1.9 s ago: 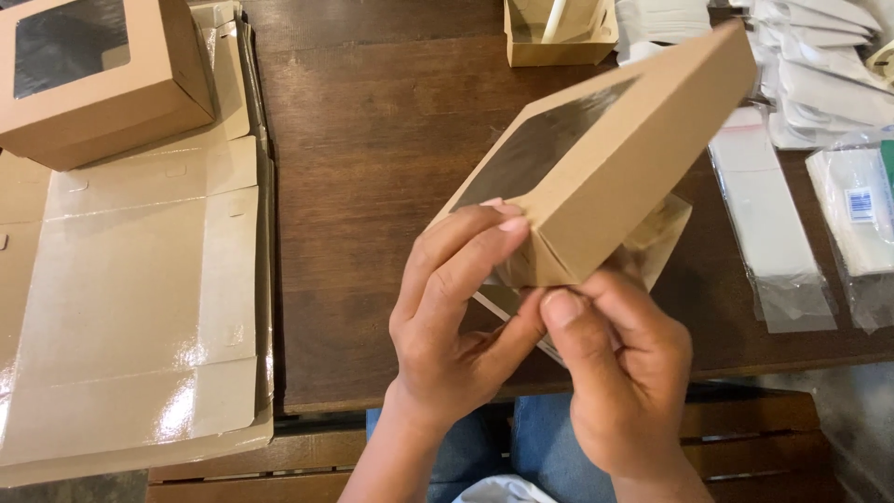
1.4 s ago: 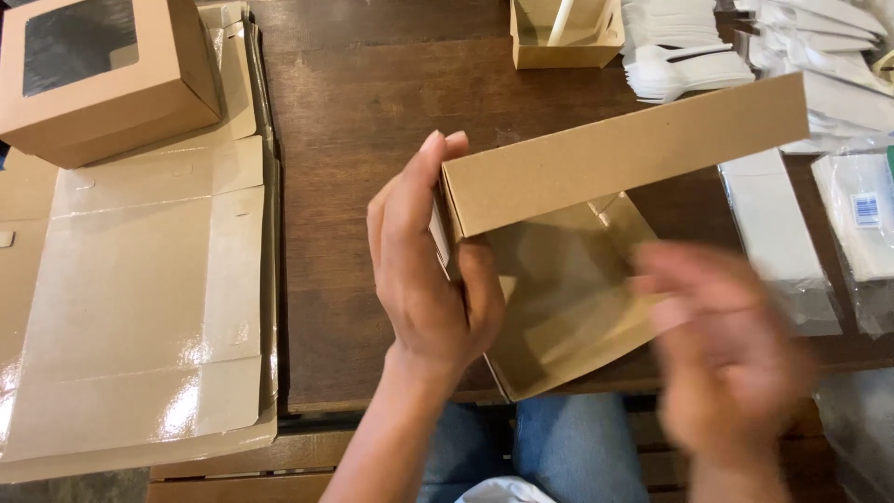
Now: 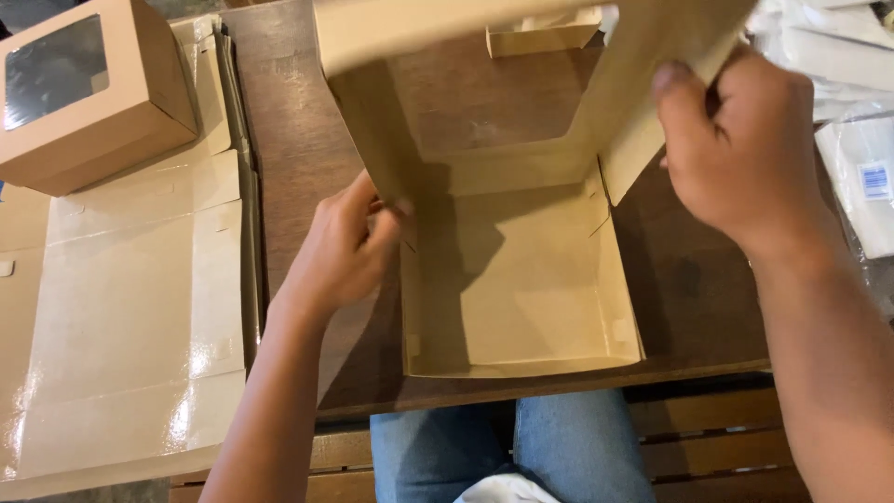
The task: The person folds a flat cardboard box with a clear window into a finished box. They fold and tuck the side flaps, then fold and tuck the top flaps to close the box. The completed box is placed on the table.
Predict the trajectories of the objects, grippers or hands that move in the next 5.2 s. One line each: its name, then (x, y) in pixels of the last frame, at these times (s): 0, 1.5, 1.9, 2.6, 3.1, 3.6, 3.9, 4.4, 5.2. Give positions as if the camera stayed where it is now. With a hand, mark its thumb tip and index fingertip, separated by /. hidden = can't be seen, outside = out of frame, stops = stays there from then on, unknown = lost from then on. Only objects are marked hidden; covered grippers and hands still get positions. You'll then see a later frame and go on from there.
brown cardboard box with clear window: (510, 189) (530, 272) (529, 279) (515, 276) stops
left hand: (378, 211)/(394, 214) (368, 348)/(370, 250) (439, 393)/(414, 295) (435, 376)/(398, 299) (440, 375)/(394, 298) (455, 388)/(396, 296) (457, 398)/(397, 303) (419, 404)/(386, 319) (440, 404)/(404, 329)
right hand: (671, 64)/(680, 126) (723, 288)/(678, 218) (657, 371)/(654, 286) (628, 389)/(652, 329) (619, 379)/(656, 337) (623, 375)/(637, 359) (621, 377)/(671, 326) (597, 382)/(626, 327) (577, 386)/(616, 333)

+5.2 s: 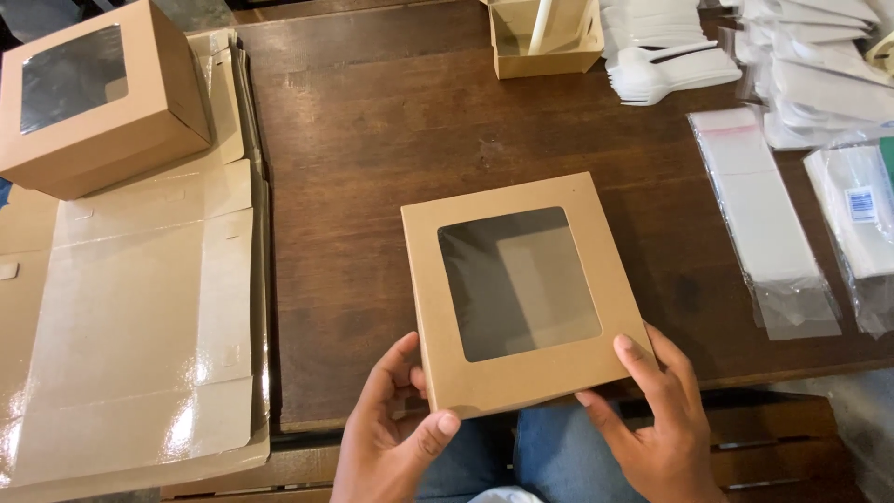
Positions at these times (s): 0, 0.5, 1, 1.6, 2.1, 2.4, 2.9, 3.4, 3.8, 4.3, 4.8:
left hand: (453, 412)/(415, 339) (444, 417)/(425, 403) (431, 421)/(428, 403) (447, 401)/(421, 413) (456, 409)/(428, 400) (439, 410)/(418, 400) (433, 403)/(451, 359) (431, 398)/(441, 349) (435, 398)/(437, 350) (454, 407)/(436, 408) (448, 400)/(435, 398)
right hand: (584, 398)/(622, 346) (585, 394)/(623, 345) (591, 393)/(625, 345) (591, 392)/(623, 345) (596, 385)/(625, 341) (606, 379)/(628, 337) stops

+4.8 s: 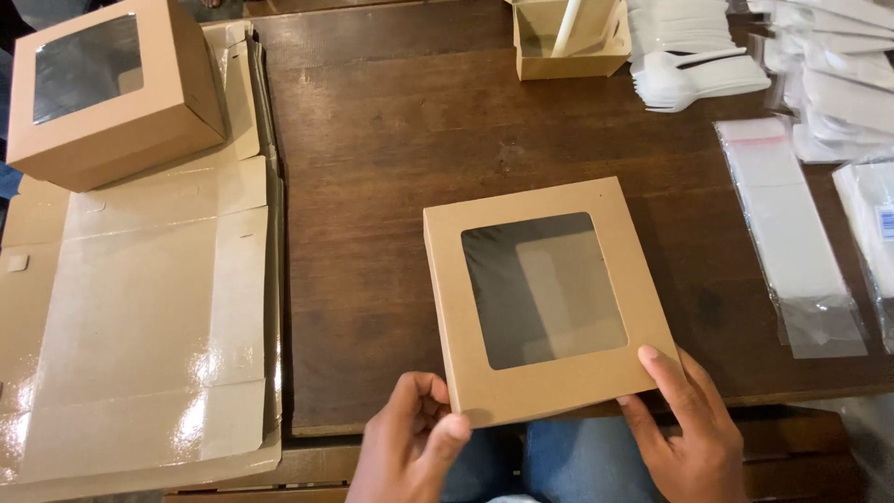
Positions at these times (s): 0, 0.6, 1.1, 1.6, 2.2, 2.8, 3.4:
left hand: (468, 414)/(452, 409) (475, 400)/(450, 416) (469, 394)/(444, 364) (541, 346)/(485, 256) (533, 330)/(469, 245) (441, 300)/(429, 246) (450, 203)/(457, 188)
right hand: (626, 396)/(647, 356) (619, 394)/(641, 359) (651, 396)/(650, 356) (612, 359)/(628, 272) (583, 323)/(605, 231) (699, 273)/(639, 226) (616, 190)/(599, 156)

